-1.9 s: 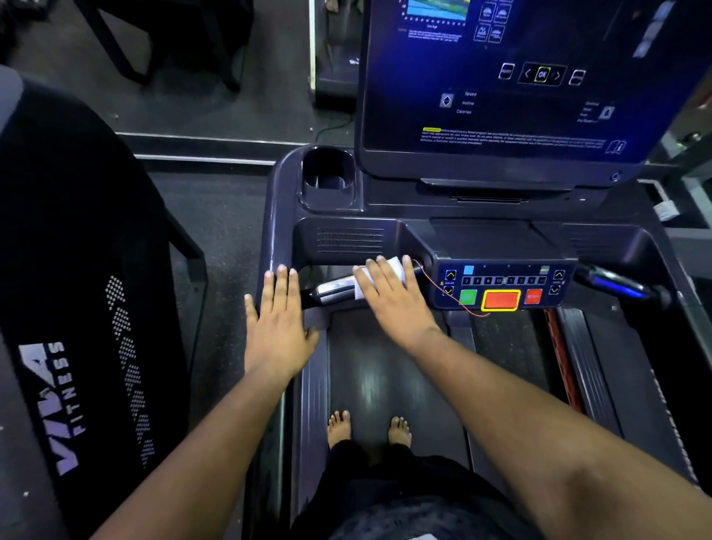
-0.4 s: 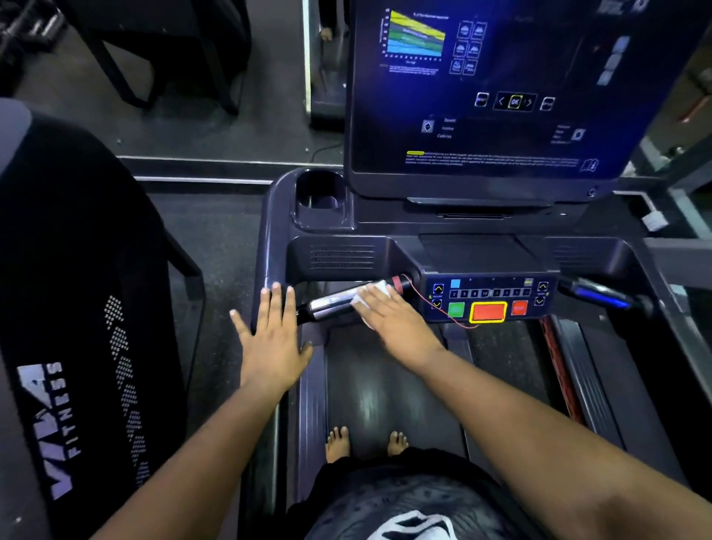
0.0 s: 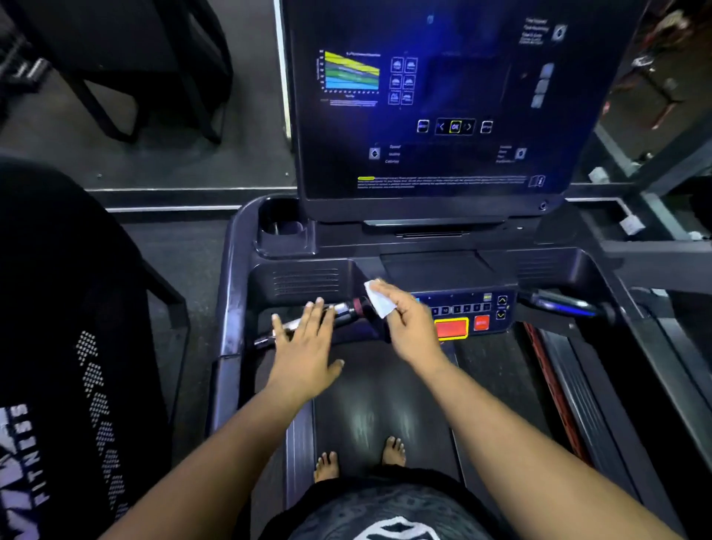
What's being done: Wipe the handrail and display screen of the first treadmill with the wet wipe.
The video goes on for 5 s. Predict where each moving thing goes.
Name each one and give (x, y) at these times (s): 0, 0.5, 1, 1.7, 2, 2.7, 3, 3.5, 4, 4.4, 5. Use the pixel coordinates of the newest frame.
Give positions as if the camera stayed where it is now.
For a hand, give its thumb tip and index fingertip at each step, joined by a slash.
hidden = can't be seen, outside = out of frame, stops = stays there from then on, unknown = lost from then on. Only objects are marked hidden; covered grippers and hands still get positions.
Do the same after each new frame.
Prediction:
white wet wipe: (379, 298) (387, 273) (389, 268) (473, 268) (416, 274) (496, 259) (498, 272) (387, 269) (430, 301) (439, 317) (402, 319)
left hand: (344, 356)/(328, 302) (374, 334)/(354, 284) (371, 326)/(358, 271) (406, 323)/(374, 266) (402, 331)/(373, 267) (449, 315)/(431, 264) (444, 317)/(425, 266) (375, 329)/(346, 268) (384, 351)/(374, 279) (381, 359)/(371, 293) (377, 366)/(371, 296)
right hand: (395, 314)/(373, 285) (398, 281)/(383, 263) (356, 306)/(375, 261) (435, 292)/(457, 261) (386, 309)/(397, 266) (463, 271)/(476, 253) (463, 304)/(477, 265) (358, 300)/(369, 256) (386, 351)/(417, 295) (395, 364)/(428, 309) (365, 370)/(395, 310)

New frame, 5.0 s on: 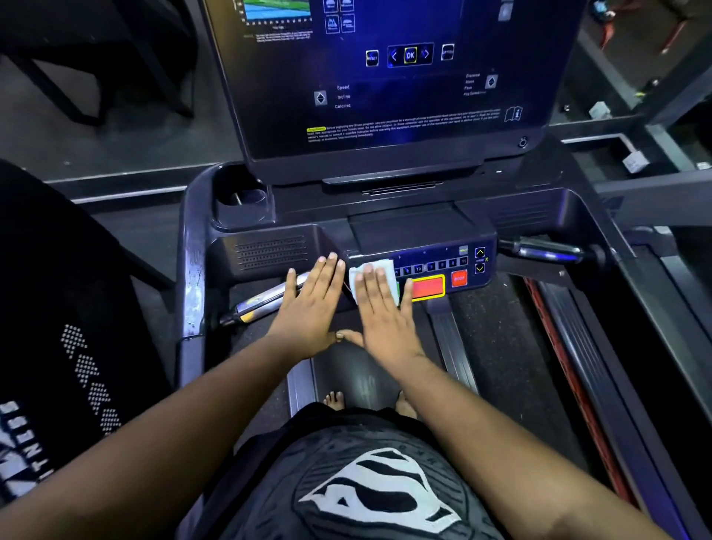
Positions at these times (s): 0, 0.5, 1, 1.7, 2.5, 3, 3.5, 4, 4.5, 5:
white wet wipe: (374, 282) (381, 270) (432, 270) (418, 291) (469, 246) (482, 234) (480, 216) (476, 209) (516, 240) (526, 244)
left hand: (351, 333)/(336, 260) (350, 335)/(335, 260) (358, 323)/(353, 257) (367, 319)/(373, 259) (398, 308)/(407, 247) (420, 298)/(420, 235) (437, 285)/(433, 227) (448, 276)/(435, 223) (479, 277)/(479, 217) (498, 270)/(503, 212)
right hand: (340, 338)/(366, 272) (352, 327)/(376, 261) (394, 314)/(428, 258) (380, 345)/(407, 285) (422, 291)/(456, 237) (431, 271)/(464, 225) (447, 240)/(460, 211) (445, 233)/(459, 204) (487, 272)/(514, 239) (507, 264)/(525, 240)

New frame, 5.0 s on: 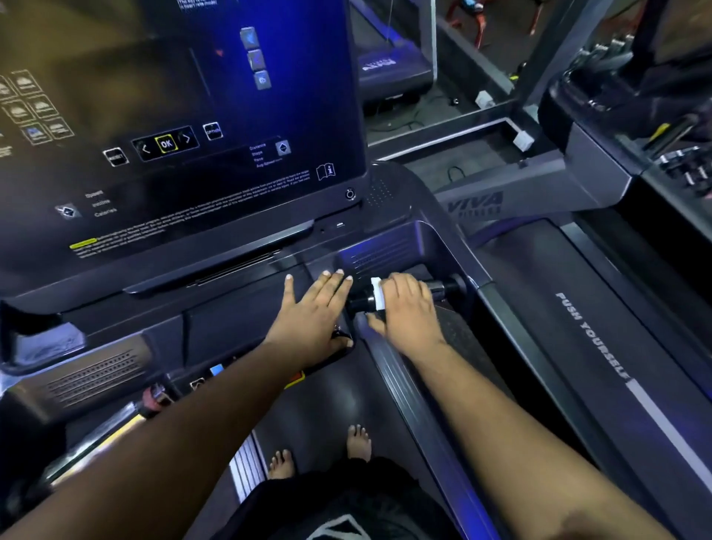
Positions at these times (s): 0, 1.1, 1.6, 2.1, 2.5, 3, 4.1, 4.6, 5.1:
white wet wipe: (386, 293) (399, 294) (382, 298) (387, 297) (423, 296) (411, 293) (415, 287) (493, 276) (475, 275)
left hand: (355, 336)/(346, 271) (357, 338)/(346, 272) (346, 338)/(345, 271) (341, 339)/(347, 270) (343, 340)/(345, 269) (343, 340)/(345, 269) (346, 337)/(344, 267) (426, 338)/(428, 279) (436, 331)/(446, 273)
right hand: (371, 319)/(384, 288) (365, 328)/(393, 282) (366, 322)/(381, 279) (363, 322)/(384, 276) (401, 313)/(432, 286) (423, 276)/(415, 279) (387, 303)/(393, 282) (496, 295)/(491, 261) (452, 302)/(478, 257)

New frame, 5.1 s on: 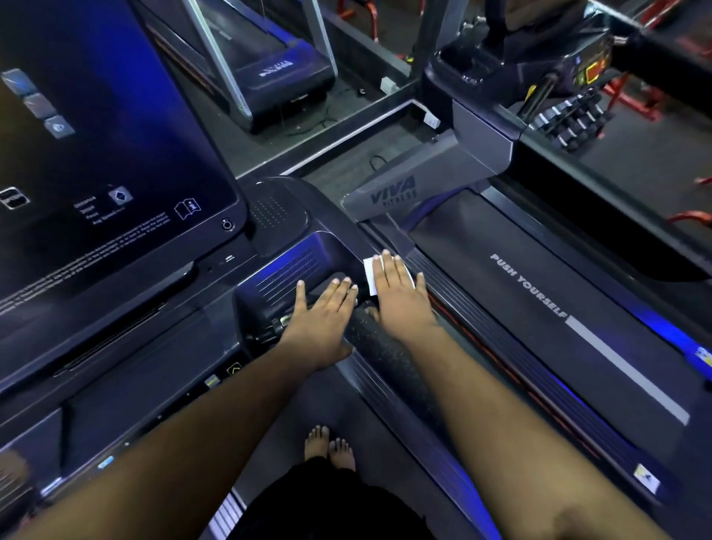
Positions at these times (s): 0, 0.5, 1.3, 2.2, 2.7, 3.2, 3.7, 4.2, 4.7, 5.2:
white wet wipe: (384, 274) (416, 297) (506, 390) (587, 473) (533, 425) (510, 397) (450, 348) (420, 322) (416, 336) (441, 358)
left hand: (356, 342)/(353, 281) (379, 352)/(387, 289) (436, 404)/(445, 336) (505, 483)/(523, 415) (464, 444)/(462, 379) (419, 401)/(414, 338) (354, 349)/(371, 306) (346, 327)/(360, 285) (356, 328)/(376, 287) (403, 355)/(424, 317)
right hand: (369, 307)/(382, 255) (405, 325)/(417, 278) (480, 427)/(500, 366) (576, 510)/(582, 452) (535, 468)/(506, 430) (514, 434)/(488, 390) (455, 407)/(431, 353) (421, 359)/(404, 323) (438, 397)/(405, 345) (468, 430)/(432, 369)

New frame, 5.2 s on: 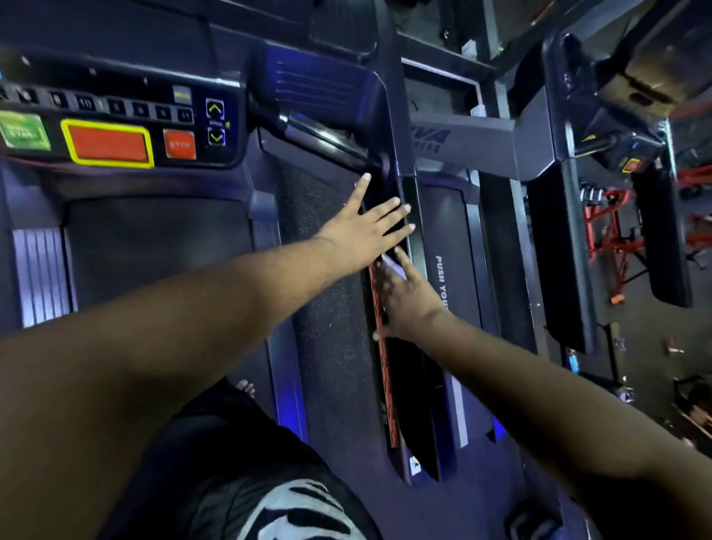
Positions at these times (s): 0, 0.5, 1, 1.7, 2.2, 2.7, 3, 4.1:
white wet wipe: (393, 267) (403, 330) (416, 378) (432, 408) (439, 427) (428, 467) (310, 535) outside
left hand: (366, 240)/(411, 220) (358, 289)/(412, 264) (362, 314)/(423, 291) (374, 373)/(437, 354) (405, 446)/(422, 387) (420, 473)/(420, 471) (292, 523)/(305, 525) outside
right hand: (373, 333)/(376, 272) (385, 392)/(382, 332) (400, 427)/(395, 380) (410, 444)/(422, 401) (412, 446)/(432, 408) (435, 466)/(435, 440) outside/(312, 513) outside

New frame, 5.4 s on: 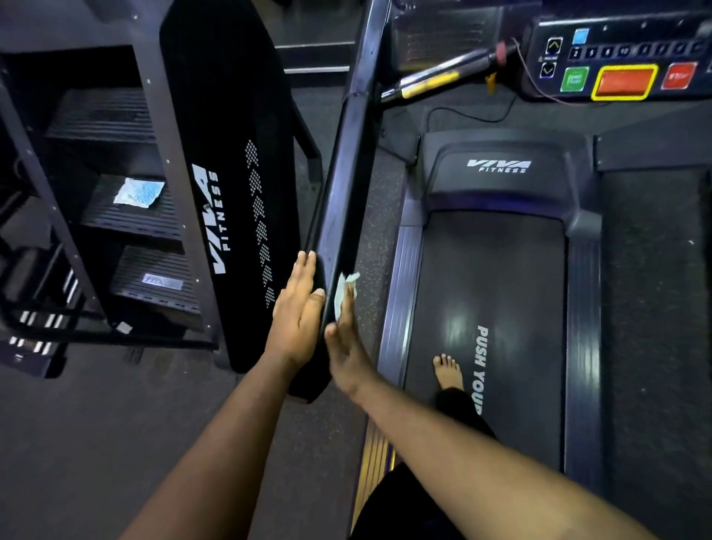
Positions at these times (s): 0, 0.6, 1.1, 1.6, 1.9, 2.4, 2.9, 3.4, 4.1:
white wet wipe: (345, 294) (367, 162) (370, 113) (378, 111) (371, 131) (366, 165) (357, 252) (331, 340) (440, 260)
left hand: (315, 290)/(310, 255) (344, 194)/(333, 171) (350, 185)/(340, 161) (347, 186)/(340, 160) (348, 185)/(339, 160) (330, 237)/(321, 209) (317, 303)/(304, 268) (313, 335)/(275, 303) (431, 256)/(421, 252)
right hand: (325, 322)/(346, 287) (354, 170)/(367, 166) (359, 118)/(370, 122) (365, 106)/(379, 122) (357, 137)/(370, 141) (356, 170)/(371, 167) (337, 268)/(360, 244) (326, 360)/(328, 334) (443, 253)/(449, 238)

